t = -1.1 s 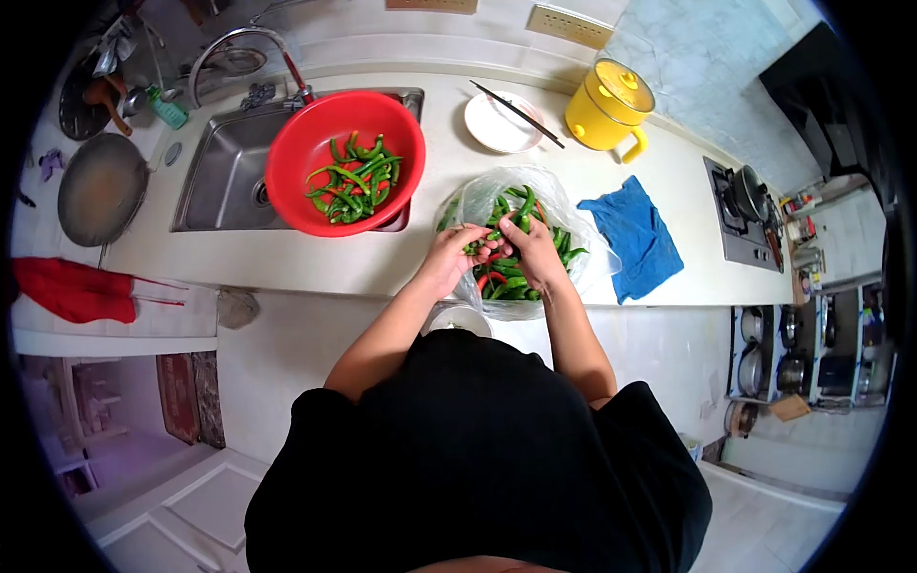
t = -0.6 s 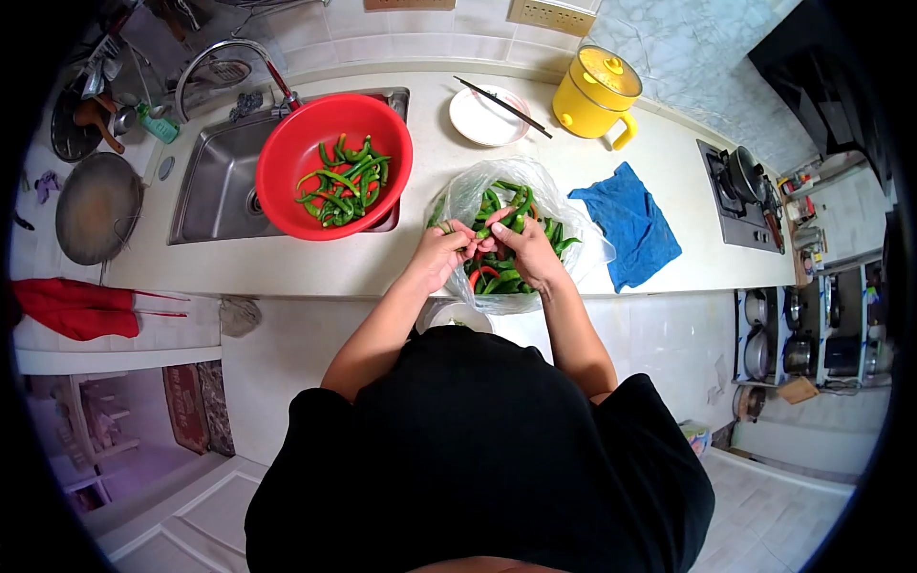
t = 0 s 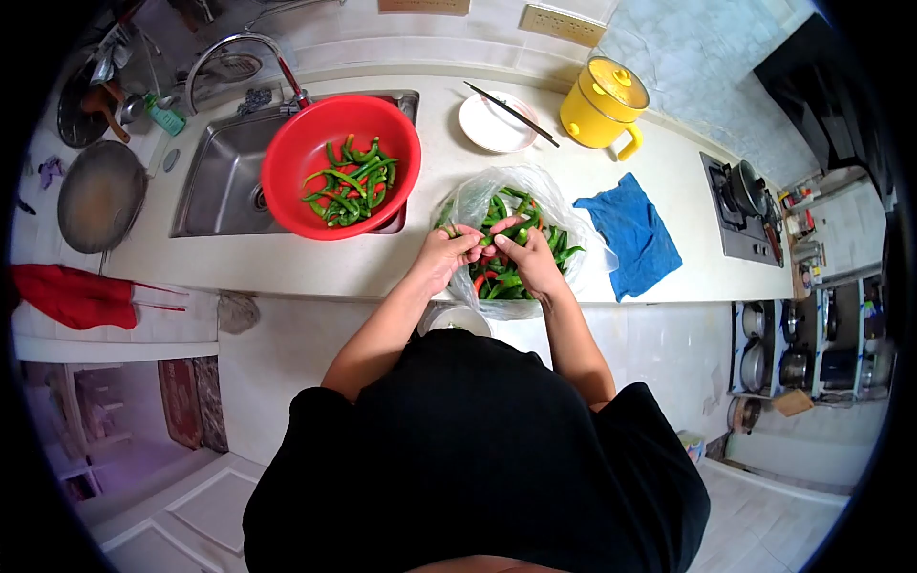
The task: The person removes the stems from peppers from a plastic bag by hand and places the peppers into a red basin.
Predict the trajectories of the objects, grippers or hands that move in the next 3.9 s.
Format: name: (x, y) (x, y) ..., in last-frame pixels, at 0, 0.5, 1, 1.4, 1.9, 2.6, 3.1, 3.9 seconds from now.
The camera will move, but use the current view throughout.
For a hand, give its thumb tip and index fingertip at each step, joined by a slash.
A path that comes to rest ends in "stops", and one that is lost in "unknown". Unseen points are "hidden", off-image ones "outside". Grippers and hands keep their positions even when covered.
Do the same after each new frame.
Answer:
green peppers: (502, 236) (408, 112) hidden hidden hidden hidden hidden hidden
curved light green pepper: hidden hidden (525, 207) (544, 201) (506, 218) (498, 261) (409, 134) hidden
thin orange-red pepper: hidden hidden (525, 246) (525, 246) (509, 244) (505, 272) (395, 169) (349, 170)
bunch of green pepper stems: (463, 254) (453, 258) (464, 252) (476, 241) (481, 232) (477, 260) (436, 256) hidden
left hand: (477, 235)/(478, 236) (457, 244)/(462, 240) (466, 233)/(468, 241) (478, 221)/(483, 229) (485, 212)/(489, 214) (487, 236)/(492, 245) (436, 238)/(444, 242) (482, 343)/(485, 327)
right hand: (498, 237)/(495, 231) (379, 130)/(392, 125) (529, 208)/(535, 209) (551, 206)/(546, 190) (523, 220)/(508, 226) (500, 252)/(495, 267) (421, 132)/(413, 125) (589, 241)/(587, 230)

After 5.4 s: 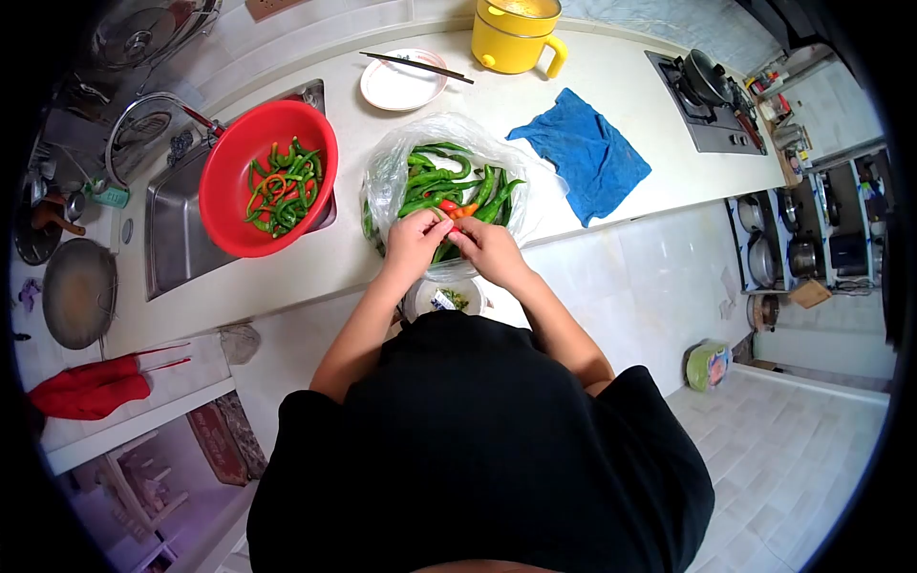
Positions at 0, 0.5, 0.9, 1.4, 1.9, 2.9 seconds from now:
long red pepper: (450, 209) (476, 161) (469, 145) (502, 144) (492, 174) (399, 197)
curved dark green pepper: hidden hidden (451, 149) (483, 171) (492, 199) (393, 207)
left hand: (446, 224)/(445, 224) (396, 202)/(405, 202) (387, 209)/(396, 209) (402, 200)/(409, 201) (416, 189)/(427, 190) (368, 224)/(380, 226)
right hand: (452, 237)/(454, 231) (467, 173)/(475, 172) (470, 159)/(475, 153) (483, 148)/(484, 149) (484, 180)/(471, 182) (405, 208)/(396, 195)

